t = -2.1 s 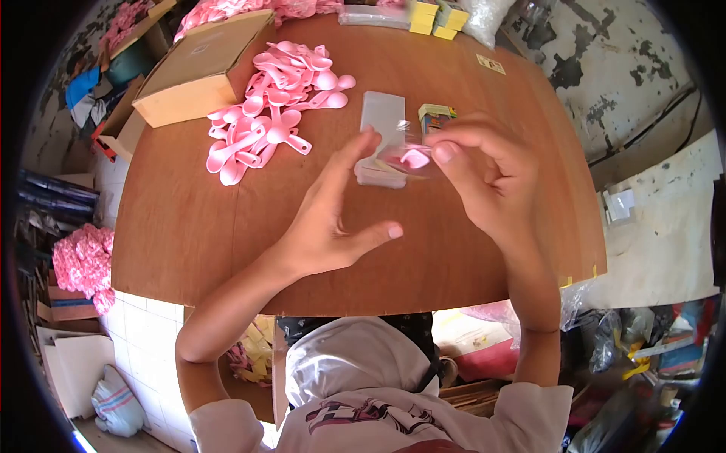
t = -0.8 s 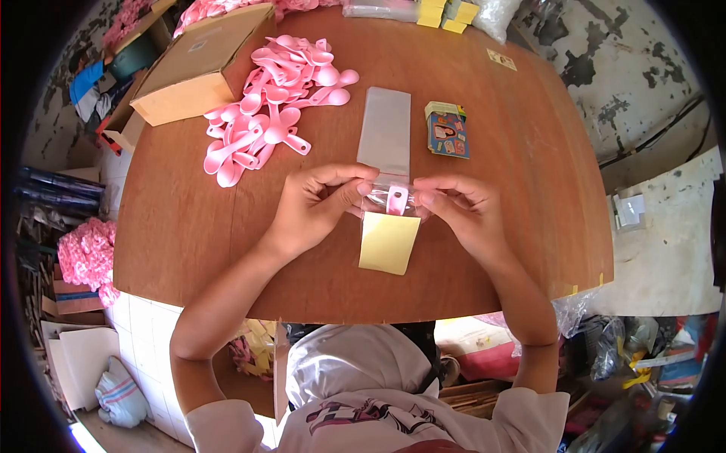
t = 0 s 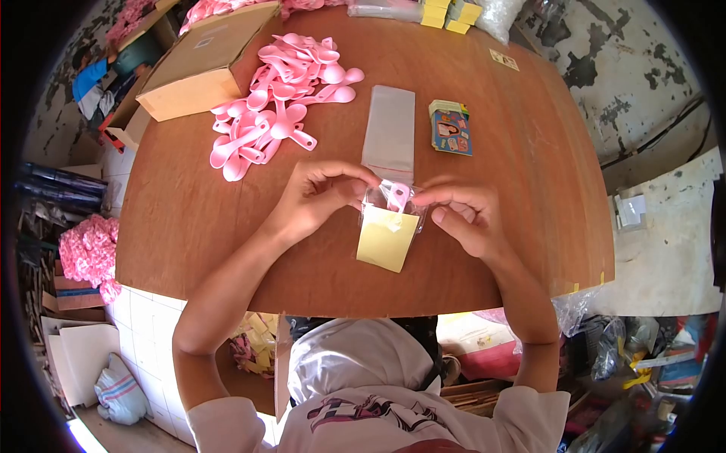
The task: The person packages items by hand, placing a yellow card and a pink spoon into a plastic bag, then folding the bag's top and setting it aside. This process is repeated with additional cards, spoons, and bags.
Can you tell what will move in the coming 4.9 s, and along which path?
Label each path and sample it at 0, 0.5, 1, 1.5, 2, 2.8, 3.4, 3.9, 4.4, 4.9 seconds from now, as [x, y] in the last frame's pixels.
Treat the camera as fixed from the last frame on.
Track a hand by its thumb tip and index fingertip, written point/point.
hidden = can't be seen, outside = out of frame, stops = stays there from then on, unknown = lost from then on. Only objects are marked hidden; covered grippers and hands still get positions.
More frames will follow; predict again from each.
clear bag packed with yellow card and pink spoon: [388, 226] [380, 224] [233, 351] hidden hidden hidden hidden hidden hidden hidden
clear plastic bag: hidden hidden hidden hidden hidden [388, 130] [388, 125] [383, 134] [390, 154] [393, 143]
left hand: [361, 187]/[374, 180] [372, 204]/[378, 166] [216, 342]/[205, 314] [194, 295]/[165, 275] [196, 293]/[174, 267] [355, 144]/[366, 119] [376, 161]/[380, 136] [373, 148]/[381, 127] [376, 155]/[380, 151] [374, 146]/[376, 140]
right hand: [428, 207]/[417, 198] [410, 221]/[409, 194] [520, 271]/[528, 253] [553, 279]/[551, 264] [544, 269]/[544, 258] [396, 198]/[397, 165] [398, 188]/[399, 157] [403, 190]/[397, 164] [422, 164]/[425, 148] [466, 145]/[464, 132]

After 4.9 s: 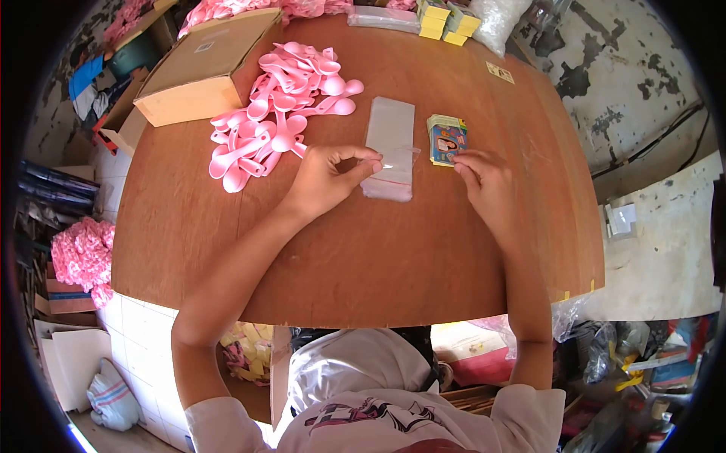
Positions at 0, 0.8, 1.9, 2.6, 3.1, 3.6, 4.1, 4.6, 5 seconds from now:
clear plastic bag: [396, 161] [390, 178] [407, 199] [426, 213] [393, 254] [381, 249] [388, 244] stops
yellow card with printed front: [448, 144] [421, 185] [402, 200] [413, 217] [356, 269] [353, 267] [355, 265] stops
pink plastic spoon: [289, 143] [289, 143] [289, 143] [289, 143] [289, 143] [289, 143] [308, 158] [305, 143] [313, 118]
left hand: [376, 162]/[378, 156] [393, 188]/[395, 147] [422, 185]/[423, 162] [450, 205]/[458, 158] [386, 271]/[419, 229] [381, 269]/[411, 227] [384, 263]/[407, 222] stops
right hand: [464, 161]/[463, 149] [453, 170]/[452, 164] [433, 201]/[429, 182] [449, 199]/[440, 183] [343, 158]/[344, 139] [340, 134]/[346, 130] [337, 160]/[343, 146] [339, 133]/[341, 129] [327, 94]/[326, 93]

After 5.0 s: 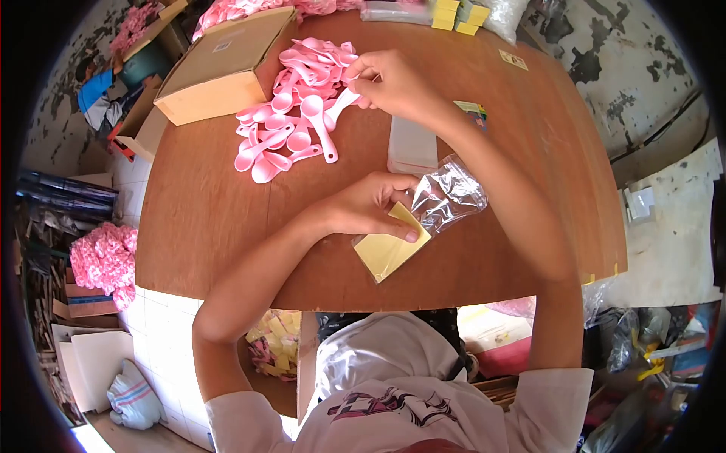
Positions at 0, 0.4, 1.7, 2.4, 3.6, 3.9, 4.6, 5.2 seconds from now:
clear plastic bag: [422, 219] [417, 211] [429, 220] [411, 213] [421, 231] [417, 239] [430, 192] [419, 181]
yellow card with printed front: [390, 242] [391, 238] [409, 245] [398, 233] [414, 261] [409, 265] [422, 229] [414, 216]
pink plastic spoon: [341, 104] [448, 106] [452, 182] [424, 186] [425, 227] [422, 228] [434, 206] [422, 189]
left hand: [418, 238]/[436, 201] [418, 231]/[435, 189] [428, 193]/[436, 194] [416, 176]/[424, 174] [417, 183]/[428, 167] [418, 191]/[429, 175] [406, 176]/[413, 151] [397, 162]/[402, 137]
right hand: [352, 83]/[351, 82] [488, 88]/[480, 75] [471, 143]/[473, 136] [444, 152]/[439, 146] [443, 166]/[437, 161] [436, 178]/[437, 172] [611, 127]/[609, 123] [446, 187]/[435, 156]

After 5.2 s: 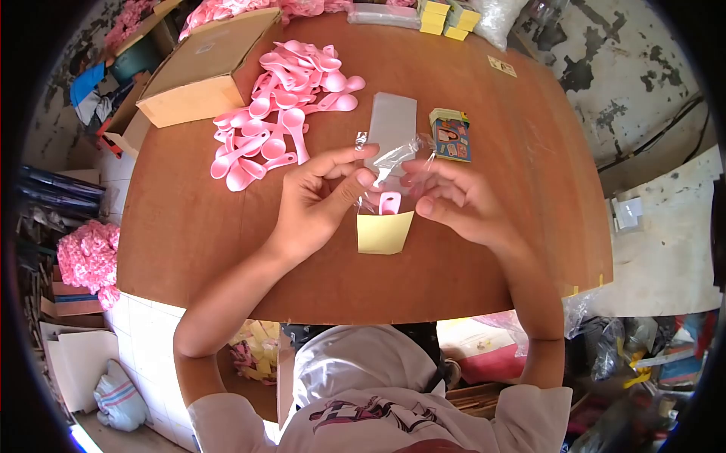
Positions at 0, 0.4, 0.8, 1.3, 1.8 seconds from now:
clear plastic bag: [390, 195] [395, 200] [399, 216] [400, 234] [397, 235]
yellow card with printed front: [383, 232] [389, 234] [396, 240] [398, 248] [394, 247]
pink plastic spoon: [389, 207] [395, 207] [402, 202] [405, 208] [401, 211]
left hand: [366, 176]/[373, 148] [378, 188]/[388, 163] [382, 187]/[389, 177] [371, 197]/[388, 193] [363, 203]/[382, 199]
right hand: [419, 201]/[409, 168] [419, 197]/[409, 186] [426, 191]/[418, 181] [435, 201]/[424, 198] [434, 211]/[420, 205]

